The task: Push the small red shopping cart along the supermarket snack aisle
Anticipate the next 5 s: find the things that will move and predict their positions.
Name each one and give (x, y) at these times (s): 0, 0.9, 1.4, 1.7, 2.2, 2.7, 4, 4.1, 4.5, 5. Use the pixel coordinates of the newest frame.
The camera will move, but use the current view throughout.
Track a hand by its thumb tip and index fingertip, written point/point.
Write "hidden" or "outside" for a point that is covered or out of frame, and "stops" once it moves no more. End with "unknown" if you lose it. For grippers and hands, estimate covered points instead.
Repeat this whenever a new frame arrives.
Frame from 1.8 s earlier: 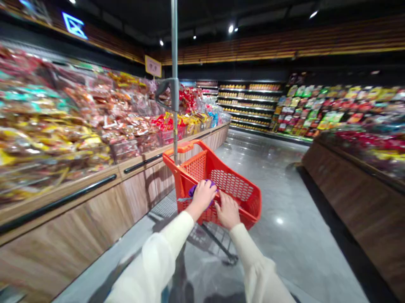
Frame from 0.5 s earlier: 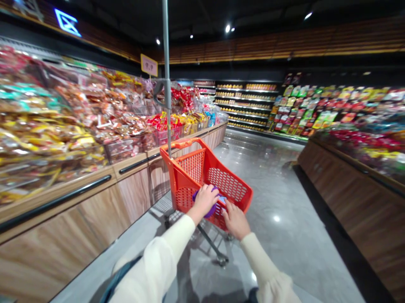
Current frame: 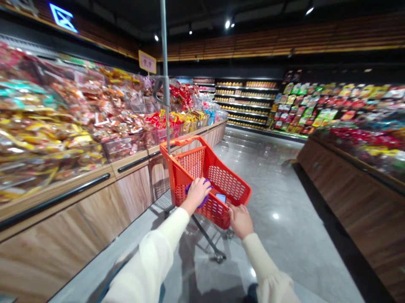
small red shopping cart: (204, 180) (205, 180) (208, 180) (210, 180) (209, 178) (208, 177) (212, 176) (213, 176) (214, 177) (215, 179)
purple cleaning cloth: (198, 191) (198, 199) (206, 207) (202, 201) (191, 204) (190, 201) (184, 200) (190, 204) (188, 204) (187, 207)
left hand: (212, 190)/(211, 189) (212, 199)/(211, 197) (219, 205)/(218, 202) (216, 200)/(214, 198) (207, 203)/(205, 200) (206, 200)/(204, 198) (198, 194)/(196, 194) (202, 197)/(200, 196) stops
right hand: (230, 208)/(227, 207) (223, 211)/(220, 211) (226, 212)/(224, 209) (223, 212)/(222, 212) (221, 205)/(220, 206) (215, 204)/(217, 206) (210, 204)/(208, 205) (210, 205)/(208, 203) (206, 208)/(204, 201) (212, 199)/(211, 192)

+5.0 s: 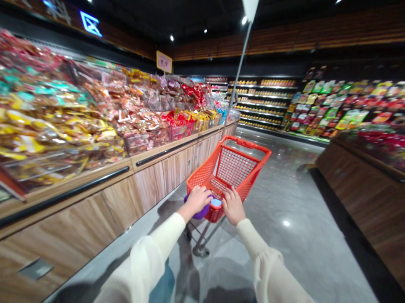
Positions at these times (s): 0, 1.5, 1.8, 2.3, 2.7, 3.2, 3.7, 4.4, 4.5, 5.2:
small red shopping cart: (227, 178) (232, 183) (232, 181) (234, 182) (236, 185) (237, 186) (238, 188) (236, 188) stops
purple cleaning cloth: (198, 204) (198, 200) (194, 193) (190, 186) (191, 191) (187, 194) (193, 191) (197, 188) (203, 186) (196, 184)
left hand: (211, 196)/(209, 195) (210, 199)/(209, 196) (204, 193)/(203, 189) (197, 187)/(196, 184) (199, 190)/(198, 188) (198, 191)/(196, 188) (205, 189)/(202, 185) (208, 186)/(205, 181) (213, 187)/(211, 182) (208, 183)/(206, 179)
right hand: (223, 198)/(222, 191) (218, 204)/(218, 196) (214, 202)/(214, 194) (225, 197)/(224, 189) (223, 197)/(222, 190) (228, 193)/(227, 188) (227, 193)/(225, 193) (232, 191)/(231, 191) stops

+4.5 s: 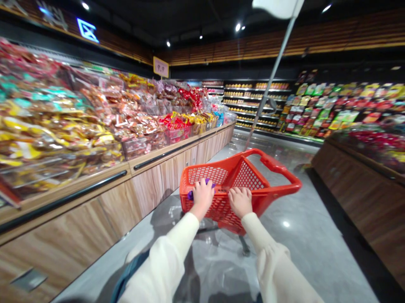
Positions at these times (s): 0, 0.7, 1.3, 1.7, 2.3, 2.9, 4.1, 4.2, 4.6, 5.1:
small red shopping cart: (234, 189) (232, 191) (230, 191) (229, 190) (226, 190) (225, 191) (228, 188) (227, 187) (228, 187) (231, 183)
purple cleaning cloth: (201, 189) (194, 187) (201, 185) (206, 186) (220, 187) (223, 185) (236, 187) (237, 189) (237, 187) (237, 183)
left hand: (211, 189)/(209, 184) (206, 185)/(204, 181) (212, 186)/(210, 182) (217, 187)/(215, 182) (228, 186)/(226, 182) (230, 186)/(229, 181) (242, 185)/(240, 180) (245, 186)/(244, 181) (245, 183)/(244, 179) (245, 181)/(244, 177)
right hand: (230, 192)/(229, 193) (231, 193)/(231, 194) (240, 196)/(238, 191) (239, 195)/(237, 193) (247, 194)/(246, 190) (248, 195)/(246, 186) (265, 195)/(264, 184) (264, 196)/(264, 183) (262, 196)/(260, 184) (261, 195)/(259, 182)

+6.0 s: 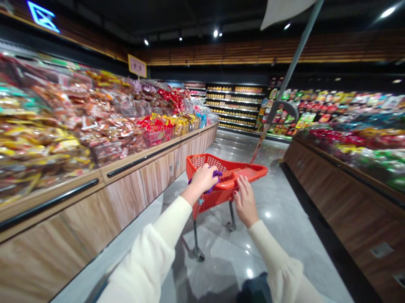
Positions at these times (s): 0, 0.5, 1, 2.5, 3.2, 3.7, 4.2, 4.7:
small red shopping cart: (219, 180) (223, 181) (225, 182) (218, 182) (212, 182) (213, 183) (207, 185) (203, 184)
purple cleaning cloth: (208, 178) (203, 178) (199, 178) (227, 184) (213, 182) (193, 179) (185, 182) (176, 184)
left hand: (216, 177)/(216, 173) (214, 178)/(215, 174) (212, 181)/(210, 174) (236, 193)/(238, 184) (224, 186)/(225, 180) (204, 181)/(202, 173) (191, 189)/(192, 182) (182, 189)/(181, 184)
right hand: (235, 192)/(236, 178) (242, 194)/(246, 179) (240, 197)/(245, 182) (250, 205)/(254, 190) (230, 185)/(229, 175) (216, 184)/(210, 179) (205, 191)/(194, 177) (199, 198)/(192, 180)

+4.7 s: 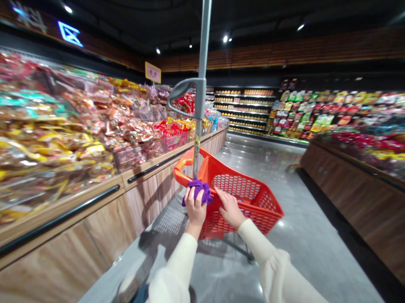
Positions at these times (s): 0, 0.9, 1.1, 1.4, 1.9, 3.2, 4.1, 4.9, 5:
small red shopping cart: (226, 193) (222, 197) (221, 196) (219, 197) (218, 196) (217, 193) (215, 191) stops
purple cleaning cloth: (198, 192) (203, 194) (203, 203) (206, 203) (209, 195) (202, 196) (218, 201) (220, 198) (222, 201)
left hand: (204, 197)/(203, 192) (208, 204)/(215, 197) (206, 208)/(216, 206) (206, 208)/(215, 205) (211, 201)/(218, 194) (208, 201)/(206, 192) (223, 207)/(226, 199) (233, 204)/(233, 194) (236, 207)/(234, 199)
right hand: (223, 208)/(214, 188) (226, 215)/(223, 195) (227, 216)/(224, 196) (229, 218)/(226, 197) (233, 220)/(231, 199) (238, 221)/(237, 205) (243, 223)/(242, 208) (243, 229)/(242, 215) (241, 230)/(240, 216)

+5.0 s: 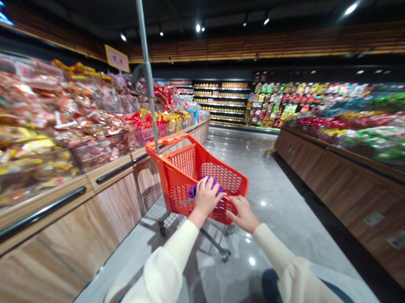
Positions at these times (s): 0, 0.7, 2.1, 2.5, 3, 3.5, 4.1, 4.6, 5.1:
small red shopping cart: (197, 179) (197, 180) (202, 180) (204, 177) (208, 176) (207, 176) (209, 174) (214, 173) (219, 173)
purple cleaning cloth: (206, 187) (198, 184) (193, 191) (200, 196) (198, 198) (194, 190) (197, 191) (193, 191) (193, 195)
left hand: (221, 190)/(218, 183) (213, 184)/(212, 182) (206, 188)/(208, 183) (212, 194)/(215, 189) (197, 193)/(194, 188) (199, 184)/(201, 179) (199, 191)/(200, 185) (193, 192)/(191, 186) (189, 192)/(186, 188)
right hand: (226, 210)/(225, 198) (233, 201)/(228, 198) (223, 209)/(222, 204) (224, 201)/(224, 202) (220, 200)/(222, 202) (219, 201)/(218, 202) (219, 198)/(222, 201) (212, 198)/(213, 199) (210, 203)/(208, 199)

